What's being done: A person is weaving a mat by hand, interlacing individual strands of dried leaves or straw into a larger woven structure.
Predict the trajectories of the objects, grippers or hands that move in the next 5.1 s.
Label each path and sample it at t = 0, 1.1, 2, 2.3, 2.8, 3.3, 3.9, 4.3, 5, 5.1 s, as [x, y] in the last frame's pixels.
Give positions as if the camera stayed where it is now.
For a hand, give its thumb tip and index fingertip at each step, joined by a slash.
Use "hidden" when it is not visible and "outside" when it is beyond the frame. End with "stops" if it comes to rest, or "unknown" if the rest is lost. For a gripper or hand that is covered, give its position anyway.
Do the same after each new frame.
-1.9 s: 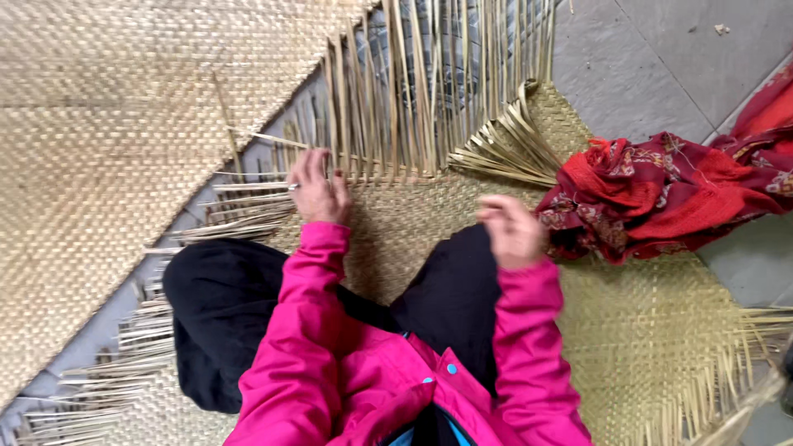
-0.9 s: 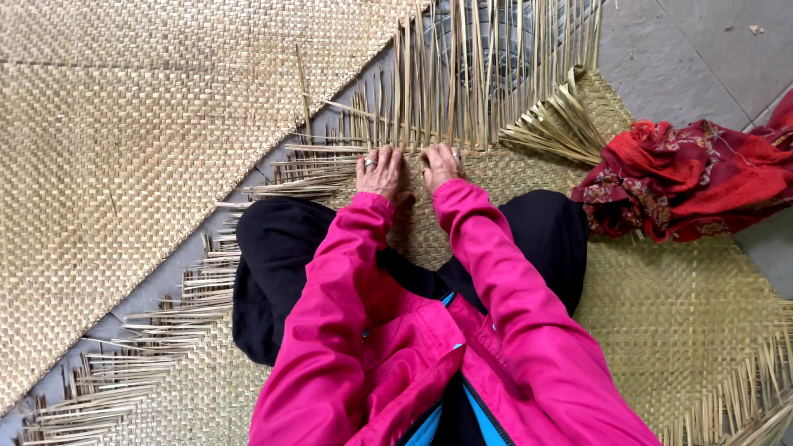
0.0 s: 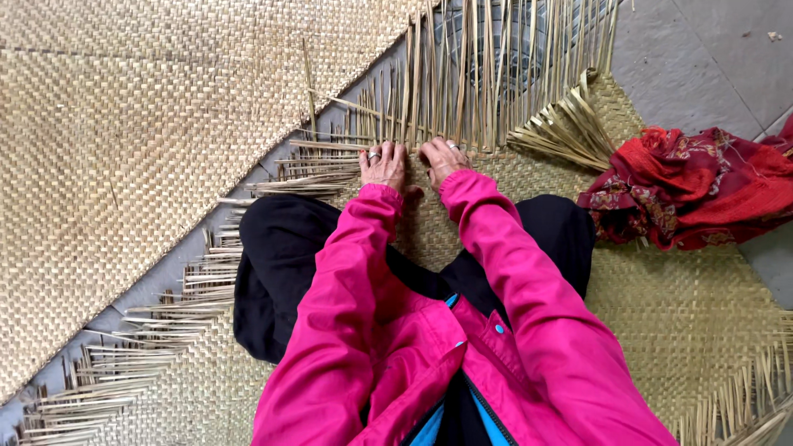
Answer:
thin dried straw strand: [378, 115] [378, 115] [378, 115] [378, 115] [378, 115] [378, 115] [378, 115] [378, 115] [326, 129] [326, 126]
left hand: [418, 192]/[402, 158] [400, 168]/[404, 152] [405, 174]/[418, 144] [415, 164]/[420, 158] [414, 167]/[431, 130] [426, 158]/[438, 137] [438, 172]/[440, 150] [431, 169]/[435, 148] [391, 164]/[373, 147] [395, 170]/[374, 146]
right hand: [430, 173]/[423, 159] [429, 172]/[422, 156] [441, 159]/[440, 153] [440, 166]/[441, 157] [455, 159]/[455, 138] [454, 156]/[461, 142] [456, 156]/[457, 150] [456, 166]/[451, 146] [399, 158]/[394, 147] [398, 159]/[394, 147]

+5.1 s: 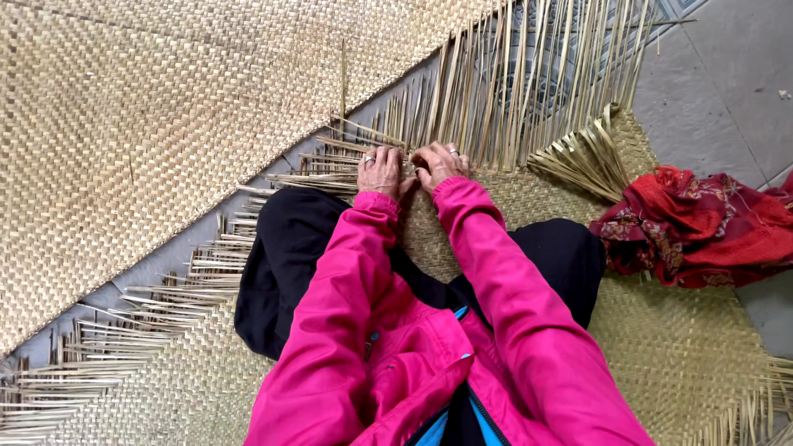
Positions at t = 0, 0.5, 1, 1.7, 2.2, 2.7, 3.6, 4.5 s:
left hand: [414, 181]/[397, 156] [414, 177]/[402, 162] [412, 173]/[404, 155] [407, 172]/[409, 150] [391, 162]/[387, 137] [407, 135]/[407, 139] [413, 137]/[403, 107] [404, 197]/[403, 154]
right hand: [420, 171]/[417, 160] [422, 176]/[414, 161] [416, 163]/[416, 154] [421, 163]/[420, 149] [414, 165]/[417, 153] [416, 163]/[423, 153] [403, 207]/[417, 177] [409, 211]/[430, 172]

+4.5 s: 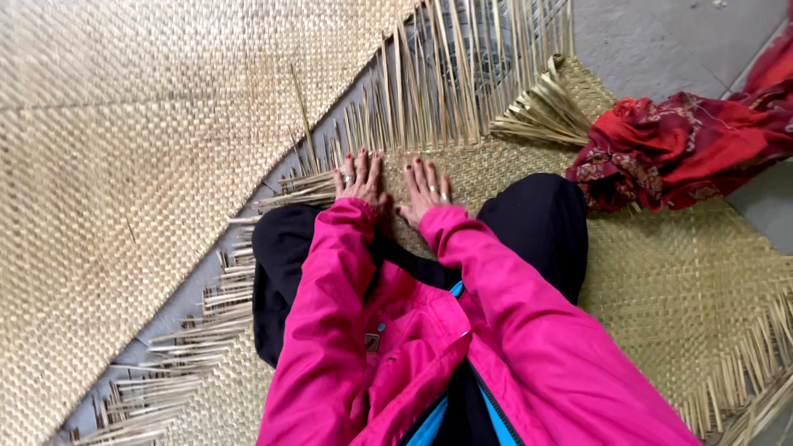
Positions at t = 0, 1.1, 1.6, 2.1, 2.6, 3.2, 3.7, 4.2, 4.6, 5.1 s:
left hand: [388, 196]/[377, 156] [265, 279]/[227, 271] [265, 277]/[231, 268] [274, 275]/[234, 266] [267, 278]/[229, 266] [368, 261]/[340, 235] [248, 304]/[228, 302] [260, 318]/[232, 337] stops
right hand: [397, 208]/[407, 167] [419, 252]/[420, 223] [425, 240]/[432, 212] [415, 215]/[442, 181] [411, 246]/[407, 211] [408, 235]/[414, 197] [405, 205]/[412, 172] [400, 208]/[406, 172] [404, 211]/[403, 173] [410, 222]/[406, 174]

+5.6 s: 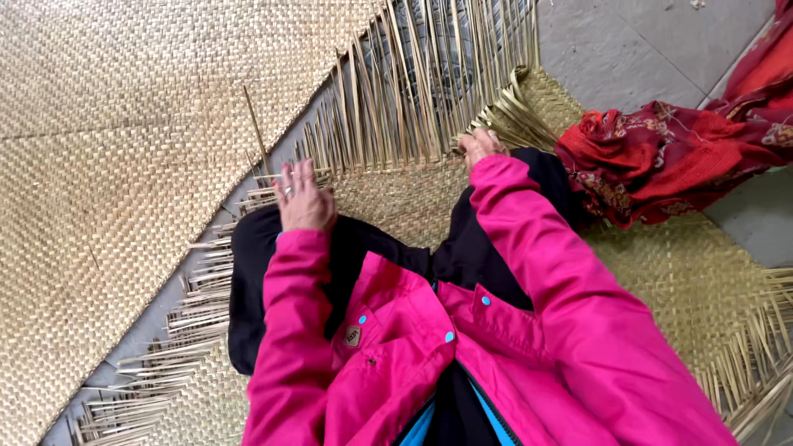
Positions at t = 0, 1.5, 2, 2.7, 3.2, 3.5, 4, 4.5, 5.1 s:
partly woven straw mat with loose strands: [396, 201] [414, 185] [407, 186] [408, 190] [424, 186] [435, 180] [438, 179] [429, 185] [429, 182]
thin dried straw strand: [466, 139] hidden hidden [406, 160] hidden hidden hidden hidden hidden
left hand: [331, 192]/[311, 159] [338, 166]/[334, 165] [336, 168]/[337, 165] [352, 172]/[346, 167] [346, 171]/[346, 159] [344, 185]/[351, 176] [355, 169]/[349, 163] [359, 170]/[353, 160] [367, 176]/[359, 160]
right hand: [466, 157]/[464, 151] [441, 129]/[441, 126] [448, 127]/[451, 128] [424, 164]/[434, 167] [454, 138]/[449, 140] [454, 147]/[455, 151] [458, 134]/[459, 146] [444, 143]/[445, 154] [436, 150]/[433, 147]

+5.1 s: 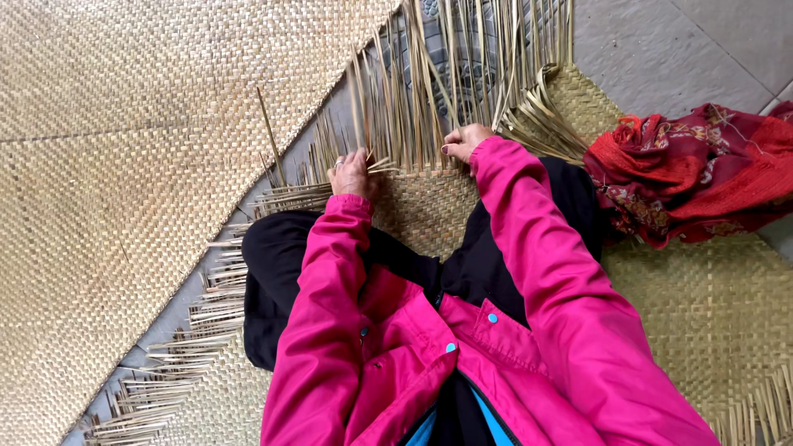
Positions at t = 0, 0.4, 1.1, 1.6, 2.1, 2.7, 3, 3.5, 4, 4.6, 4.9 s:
left hand: [375, 181]/[367, 165] [369, 175]/[363, 174] [381, 176]/[371, 171] [393, 179]/[384, 161] [403, 178]/[389, 167] [411, 175]/[400, 168] [407, 172]/[400, 164] [401, 145]/[396, 142] [411, 149]/[414, 155] [402, 152]/[402, 132] [339, 146]/[356, 149]
right hand: [442, 159]/[440, 155] [449, 154]/[456, 157] [439, 158]/[441, 168] [429, 160]/[438, 163] [429, 155]/[430, 161] [421, 158]/[427, 156] [430, 155]/[434, 160] [420, 149]/[431, 154] [448, 118]/[443, 130] [453, 75]/[444, 91] [503, 66]/[497, 81]

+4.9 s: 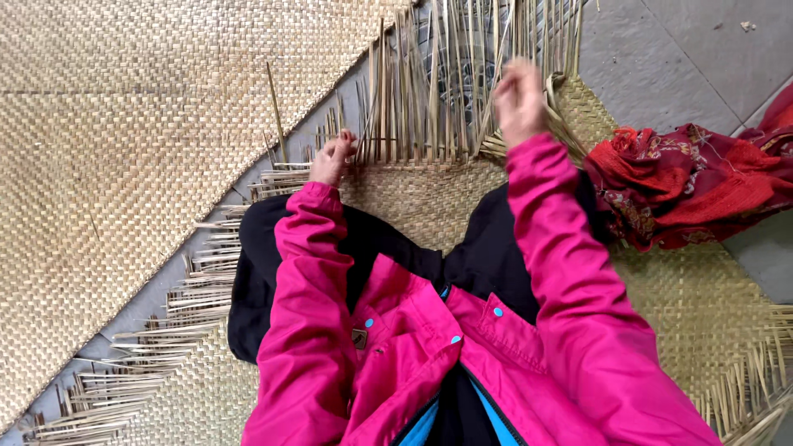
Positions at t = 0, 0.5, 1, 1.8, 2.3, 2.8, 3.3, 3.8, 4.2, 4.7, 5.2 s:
partly woven straw mat with loose strands: [415, 196] [403, 196] [403, 196] [402, 199] [419, 192] [407, 193] [398, 202] [421, 191] stops
thin dried straw strand: hidden hidden hidden hidden [489, 141] [464, 165] [429, 161] hidden hidden hidden hidden
left hand: [343, 133]/[355, 139] [357, 164]/[356, 145] [352, 148]/[359, 143] [351, 154]/[347, 154] [360, 157]/[357, 161] [357, 159]/[353, 157] [354, 164]/[362, 158] [365, 156]/[356, 153] [360, 166]/[362, 157] [354, 167]/[363, 163] [363, 158]/[356, 155]
right hand: [515, 68]/[509, 82] [444, 167]/[430, 143] [433, 172]/[426, 152] [440, 182]/[432, 167] [493, 160]/[495, 158] [465, 202]/[458, 202] [410, 184]/[394, 168] [462, 141]/[459, 140] [462, 141]/[463, 142] [468, 143]/[474, 147] [457, 143]/[453, 148]

